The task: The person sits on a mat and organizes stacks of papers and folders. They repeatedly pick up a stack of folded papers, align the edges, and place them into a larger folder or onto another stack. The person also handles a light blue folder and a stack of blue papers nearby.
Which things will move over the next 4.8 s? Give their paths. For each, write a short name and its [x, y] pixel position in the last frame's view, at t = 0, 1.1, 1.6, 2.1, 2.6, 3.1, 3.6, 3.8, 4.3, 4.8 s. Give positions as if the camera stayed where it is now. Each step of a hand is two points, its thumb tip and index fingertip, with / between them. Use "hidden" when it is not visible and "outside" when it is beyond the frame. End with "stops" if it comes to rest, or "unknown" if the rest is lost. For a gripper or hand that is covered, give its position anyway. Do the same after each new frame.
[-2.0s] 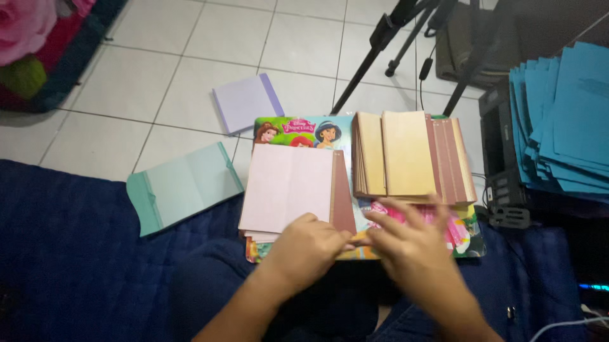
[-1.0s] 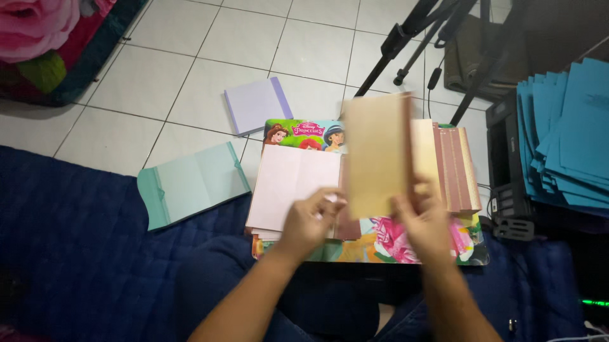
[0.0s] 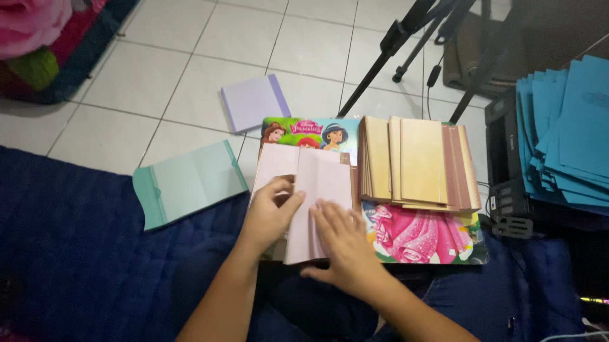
cream and maroon folding card: [319, 204] [331, 249] [352, 191] [427, 154] [427, 163] stops
cream and maroon folding card: hidden [299, 189] [299, 189] [299, 189] [300, 193] [311, 193] [312, 197] [315, 195] stops
left hand: [302, 192]/[300, 199] [341, 242]/[347, 230] [317, 197]/[317, 211] [278, 174]/[280, 169] [271, 191]/[255, 185] [323, 204]/[312, 213] [286, 168]/[299, 161] [295, 175]/[306, 178] [300, 180]/[305, 177] [283, 183]/[294, 161]
right hand: [304, 274]/[313, 208] [346, 238]/[343, 213] [456, 197]/[446, 202] [439, 183]/[457, 159] [333, 236]/[344, 208] [335, 237]/[341, 211] [330, 241]/[334, 210] [331, 241]/[335, 213] stops

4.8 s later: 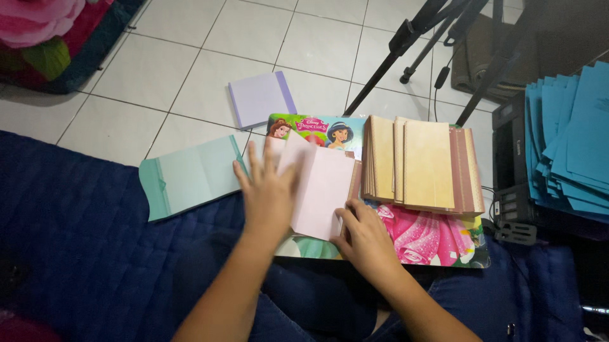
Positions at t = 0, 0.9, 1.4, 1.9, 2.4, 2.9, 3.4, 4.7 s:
cream and maroon folding card: [322, 192] [344, 196] [350, 202] [398, 185] [433, 165] stops
cream and maroon folding card: hidden [375, 185] [379, 177] [328, 185] [343, 194] [354, 197] [344, 199] [339, 197]
cream and maroon folding card: hidden [292, 180] [292, 180] [292, 180] [292, 180] [292, 180] [313, 189] [380, 189]
left hand: [286, 180]/[298, 159] [314, 180]/[329, 176] [331, 188]/[338, 187] [308, 178]/[316, 177] [327, 183]/[333, 180] [335, 194]/[330, 203] [283, 170]/[298, 168] [331, 178]/[340, 193]
right hand: [333, 241]/[338, 216] [332, 228]/[337, 229] [342, 216]/[342, 206] [394, 213]/[402, 200] [340, 217]/[372, 182] [350, 206]/[359, 187] [349, 207]/[355, 186] [347, 218]/[363, 183]

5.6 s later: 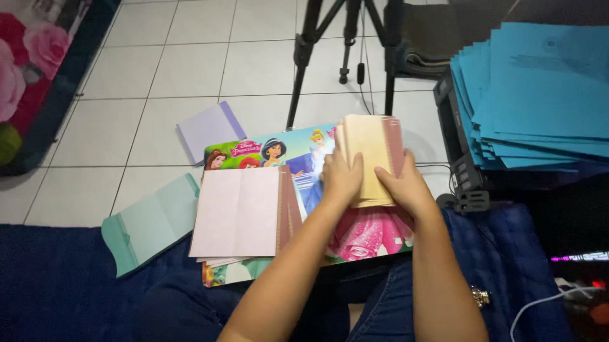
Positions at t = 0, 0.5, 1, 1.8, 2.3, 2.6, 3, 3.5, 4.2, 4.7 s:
stack of folded cream and maroon cards: [369, 160] [383, 160] [391, 161] [360, 162] [329, 153] [362, 170] [343, 180] [347, 177] [325, 180] [357, 164]
left hand: [360, 154]/[339, 149] [372, 144]/[337, 150] [386, 157]/[337, 140] [358, 189]/[330, 149] [338, 175]/[318, 161] [315, 191]/[306, 146] [322, 200]/[309, 160] [323, 188]/[311, 164] [325, 189]/[322, 164] [347, 186]/[325, 148]
right hand: [369, 170]/[401, 152] [396, 165]/[408, 156] [397, 168]/[412, 148] [364, 187]/[368, 161] [354, 169]/[370, 153] [388, 182]/[406, 152] [354, 190]/[373, 151] [362, 182]/[382, 152] [334, 194]/[342, 131] [345, 178]/[362, 169]

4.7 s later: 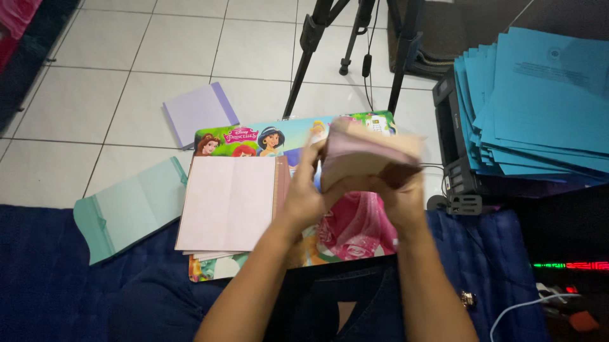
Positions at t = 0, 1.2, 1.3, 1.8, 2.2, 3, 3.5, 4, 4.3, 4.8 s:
stack of folded cream and maroon cards: [371, 161] [369, 170] [371, 195] [368, 169] [367, 171] [362, 160] [365, 169] [375, 167] stops
left hand: [354, 184]/[333, 142] [338, 189]/[342, 163] [344, 196]/[359, 174] [342, 166]/[347, 158] [349, 162]/[352, 158] [376, 194]/[350, 151] [378, 172]/[352, 170] [380, 161]/[377, 136] [377, 162]/[373, 136] [353, 153]/[332, 146]
right hand: [352, 175]/[371, 166] [366, 194]/[390, 134] [398, 213]/[404, 148] [383, 192]/[407, 135] [370, 201]/[379, 150] [367, 189]/[371, 158] [368, 179]/[373, 159] [376, 174]/[385, 161] [381, 174]/[403, 129] [384, 169]/[394, 131]

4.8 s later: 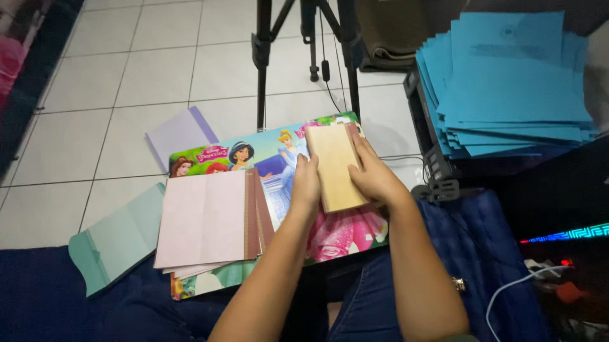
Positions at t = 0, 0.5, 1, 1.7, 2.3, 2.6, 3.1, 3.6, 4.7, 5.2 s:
stack of folded cream and maroon cards: [338, 166] [347, 162] [345, 162] [306, 174] [289, 179] [312, 170] [319, 170] [341, 167] [304, 173] [303, 178]
left hand: [316, 154]/[300, 150] [311, 141]/[314, 149] [313, 138]/[323, 142] [187, 193]/[186, 185] [232, 180]/[229, 170] [271, 140]/[255, 150] [289, 142]/[271, 158] [314, 130]/[315, 148] [151, 207]/[146, 204] [163, 206]/[168, 202]
right hand: [344, 165]/[351, 128] [378, 133]/[365, 134] [365, 146]/[360, 132] [324, 190]/[339, 158] [368, 150]/[378, 147] [380, 147]/[373, 147] [360, 151]/[361, 147] [359, 155]/[354, 147] [275, 209]/[286, 186] [232, 228]/[239, 201]

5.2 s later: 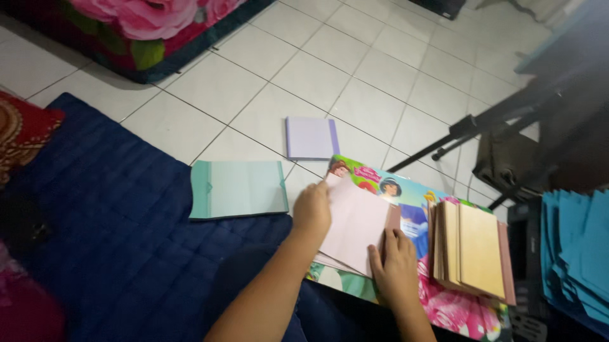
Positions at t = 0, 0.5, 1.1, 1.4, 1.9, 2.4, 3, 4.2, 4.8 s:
cream and maroon folding card: [354, 225] [373, 228] [376, 236] [386, 238] [431, 254] [492, 245] stops
cream and maroon folding card: hidden hidden [360, 216] [360, 216] [360, 216] [360, 216] [365, 224] [415, 233] [423, 220]
left hand: [323, 194]/[326, 193] [361, 191]/[356, 208] [371, 226]/[354, 194] [375, 213]/[375, 217] [393, 259]/[394, 270] [362, 216]/[366, 215] [332, 216]/[315, 195] [390, 216]/[389, 225] [388, 236]/[382, 236]
right hand: [372, 248]/[387, 229] [376, 250]/[388, 230] [395, 245]/[383, 237] [401, 250]/[411, 233] [447, 248]/[463, 236] [503, 265]/[513, 258] [370, 268]/[387, 242] [397, 255]/[397, 244] [402, 247]/[404, 238]

